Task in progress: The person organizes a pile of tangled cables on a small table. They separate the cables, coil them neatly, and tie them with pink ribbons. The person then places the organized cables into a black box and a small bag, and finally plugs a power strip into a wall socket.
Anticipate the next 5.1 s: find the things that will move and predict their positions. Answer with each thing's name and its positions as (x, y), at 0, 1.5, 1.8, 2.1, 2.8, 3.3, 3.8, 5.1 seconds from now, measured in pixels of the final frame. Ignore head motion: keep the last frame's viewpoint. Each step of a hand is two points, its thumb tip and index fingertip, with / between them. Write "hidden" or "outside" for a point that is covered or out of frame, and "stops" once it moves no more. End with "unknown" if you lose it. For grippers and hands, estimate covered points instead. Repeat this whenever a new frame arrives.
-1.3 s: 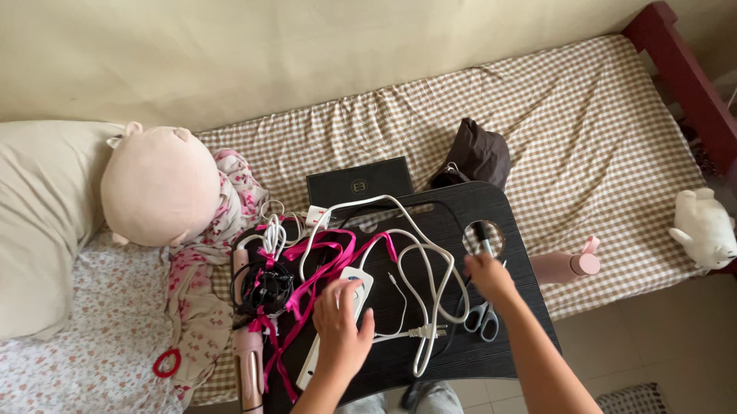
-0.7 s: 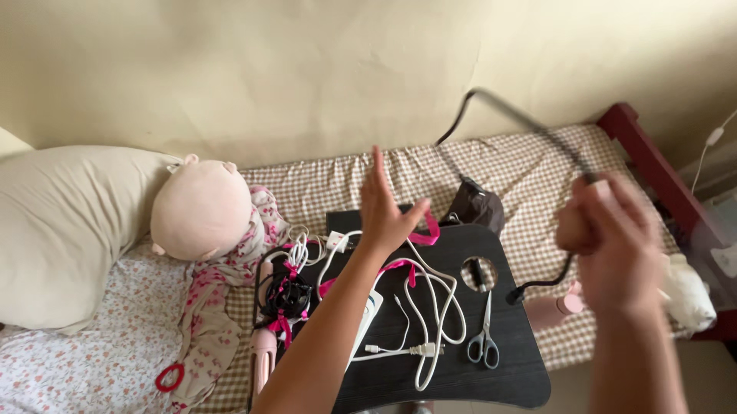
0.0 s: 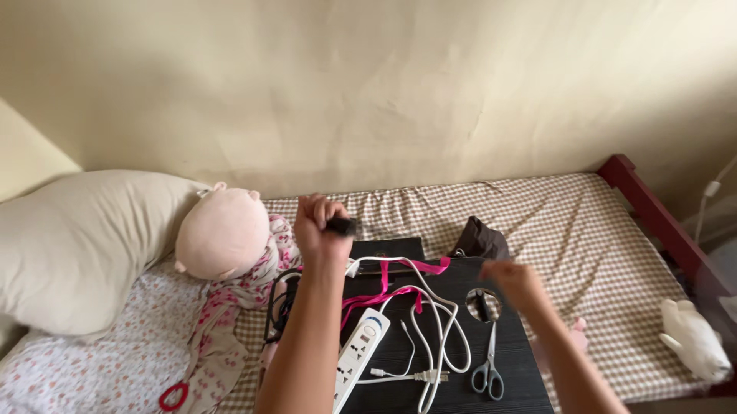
black power cable: (346, 228) (377, 256) (358, 242) (380, 267) (405, 284) (308, 299) (265, 310) (249, 273)
long pink ribbon: (385, 287) (385, 287) (385, 287) (385, 287) (385, 287) (385, 287) (379, 278) (378, 272)
left hand: (303, 197)/(308, 209) (359, 214)/(348, 227) (395, 221)/(375, 227) (407, 256)/(389, 283) (411, 249)/(411, 283) (295, 268)/(305, 290) (235, 288)/(249, 309) (253, 283)/(269, 300)
right hand: (486, 261)/(478, 263) (408, 274)/(411, 282) (407, 284)/(411, 289) (427, 292)/(446, 301) (402, 240)/(405, 258) (423, 312)/(410, 309) (428, 314)/(417, 310) (314, 371)/(306, 354)

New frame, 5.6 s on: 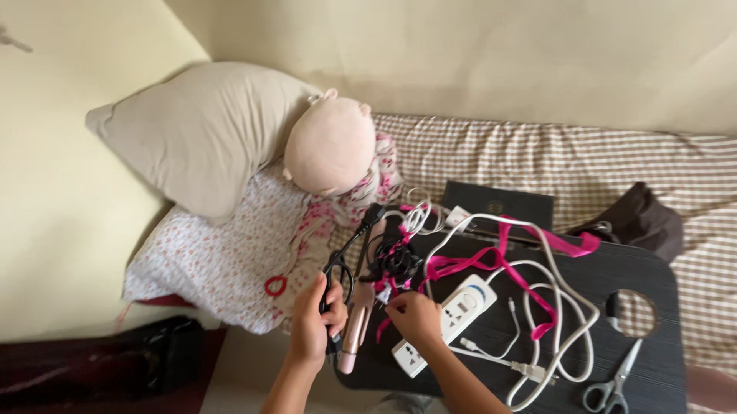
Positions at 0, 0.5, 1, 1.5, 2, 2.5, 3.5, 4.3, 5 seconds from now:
black power cable: (339, 276) (497, 274) (561, 296) (566, 314) (548, 322) (543, 329) (548, 338) (549, 277) (539, 285)
short pink ribbon: (385, 322) (483, 320) (563, 326) (601, 324) (626, 340) (581, 332) (600, 362) (594, 300) (578, 297)
left hand: (318, 275)/(331, 304) (487, 268)/(472, 305) (552, 288)/(546, 283) (567, 306)/(585, 311) (554, 297)/(571, 305) (549, 299)/(554, 306) (565, 343)/(572, 331) (555, 280)/(561, 274) (529, 248)/(528, 248)
right hand: (390, 310)/(391, 305) (479, 278)/(488, 269) (555, 300)/(566, 298) (560, 309)/(571, 294) (606, 334)/(596, 307) (584, 303)/(562, 310) (562, 332)/(589, 307) (575, 274)/(567, 255) (583, 292)/(576, 287)

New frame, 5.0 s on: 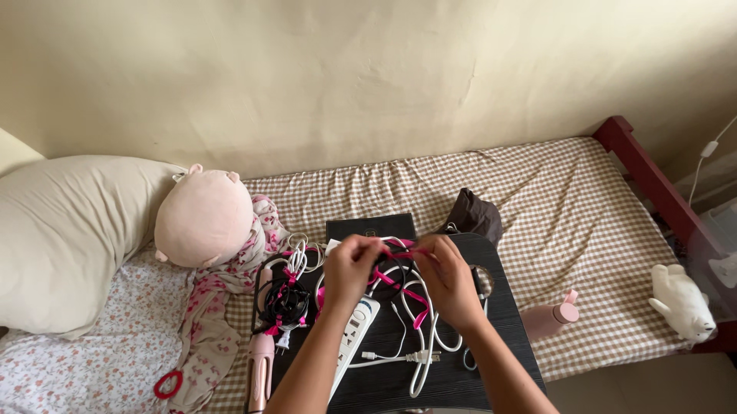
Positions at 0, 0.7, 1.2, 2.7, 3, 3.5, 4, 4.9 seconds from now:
black power cable: (391, 267) (392, 275) (392, 292) (399, 307) (414, 300) (418, 297) (414, 276) (406, 275)
short pink ribbon: (398, 253) (404, 251) (400, 263) (416, 285) (412, 282) (418, 290) (410, 270) (409, 272)
left hand: (380, 243)/(381, 244) (405, 252)/(407, 249) (413, 270)/(421, 252) (409, 281)/(417, 277) (407, 282)/(411, 281) (413, 295)/(410, 291) (408, 272)/(401, 265) (403, 267)/(403, 260)
right hand: (414, 258)/(411, 257) (405, 269)/(411, 231) (413, 262)/(425, 234) (423, 284)/(419, 277) (426, 291)/(416, 278) (423, 295)/(426, 287) (413, 273)/(412, 259) (416, 256)/(410, 258)

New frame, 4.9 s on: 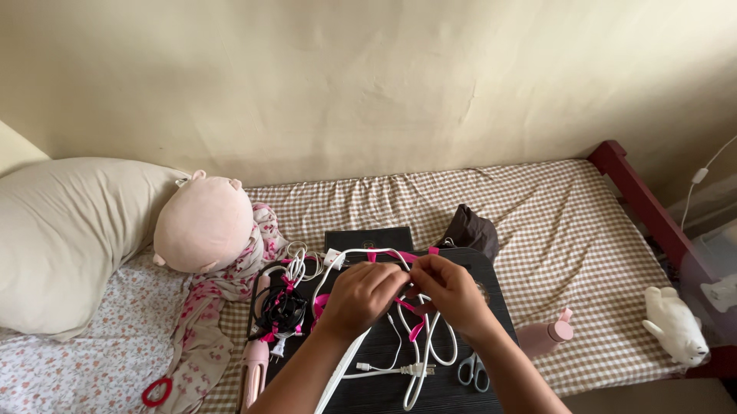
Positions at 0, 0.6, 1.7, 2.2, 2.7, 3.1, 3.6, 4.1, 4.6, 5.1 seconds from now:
black power cable: (405, 287) (397, 268) (306, 319) (301, 338) stops
short pink ribbon: (408, 285) (400, 266) (296, 324) hidden hidden hidden hidden hidden hidden hidden
white power strip with cord: (343, 362) (343, 362) (343, 362) (343, 362) (338, 364) (332, 385) (353, 377) (359, 317) (382, 309) (388, 308)
left hand: (402, 279)/(402, 273) (395, 280)/(389, 274) (301, 327)/(282, 316) (304, 335)/(281, 317) (375, 339)/(364, 313) (390, 323)/(379, 316) (398, 298)/(382, 323) (390, 239)/(396, 234) (407, 224)/(406, 247) (372, 177)/(384, 214)
right hand: (415, 270)/(409, 272) (420, 252)/(419, 251) (423, 319)/(426, 316) (402, 353)/(395, 348) (453, 306)/(456, 295) (531, 325)/(525, 317) (465, 328)/(460, 299) (424, 188)/(416, 194) (348, 178)/(349, 162) (398, 214)/(392, 240)

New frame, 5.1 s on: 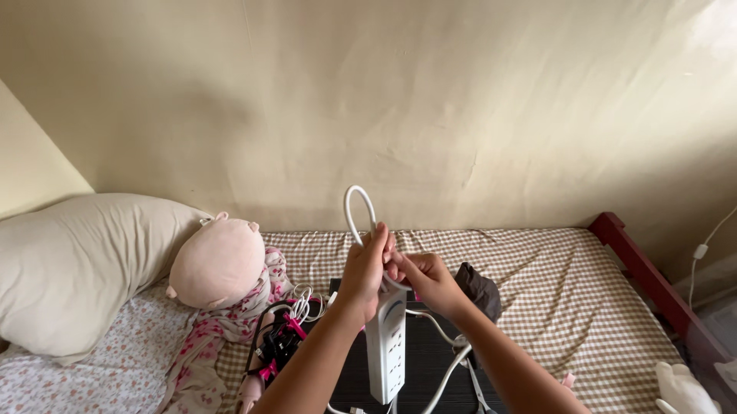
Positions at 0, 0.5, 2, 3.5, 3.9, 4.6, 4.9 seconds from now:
white power strip with cord: (387, 343) (378, 339) (335, 314) (359, 324) (346, 295) (344, 355) (354, 350)
left hand: (380, 219)/(388, 250) (385, 236)/(397, 266) (296, 207)/(297, 239) (435, 258)/(421, 230) (360, 184)/(353, 194) (373, 230)/(372, 245) (405, 238)/(388, 260)
right hand: (401, 255)/(394, 278) (400, 227)/(387, 241) (416, 232)/(422, 224) (404, 174)/(431, 151) (397, 247)/(385, 242) (441, 189)/(464, 215) (406, 186)/(436, 205)

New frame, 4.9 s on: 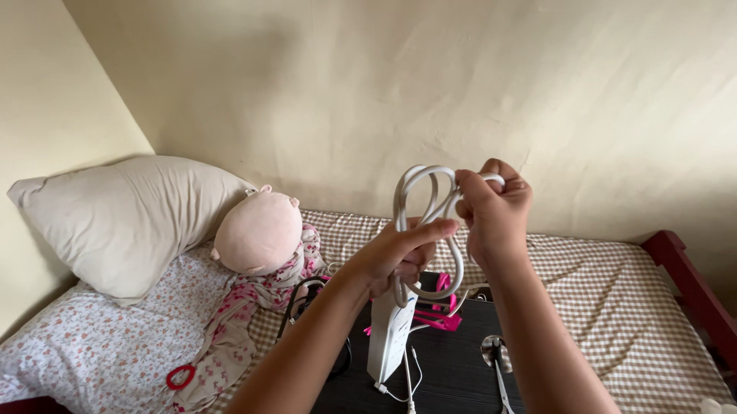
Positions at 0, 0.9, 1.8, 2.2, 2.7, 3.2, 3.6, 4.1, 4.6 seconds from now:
white power strip with cord: (390, 328) (414, 318) (373, 299) (356, 312) (368, 328) (369, 331) (378, 322) (366, 315) (398, 331)
left hand: (454, 224)/(434, 245) (447, 236)/(468, 250) (344, 187)/(350, 204) (430, 255)/(402, 255) (446, 300)/(433, 275) (435, 266)/(427, 273) (401, 234)/(401, 248) (389, 218)/(382, 225) (455, 279)/(430, 234)
right hand: (460, 173)/(490, 195) (434, 163)/(435, 185) (468, 254)/(473, 274) (470, 216)/(502, 205) (434, 200)/(468, 195) (429, 195)/(449, 200) (469, 215)/(455, 216) (475, 285)/(479, 286) (456, 210)/(482, 199)

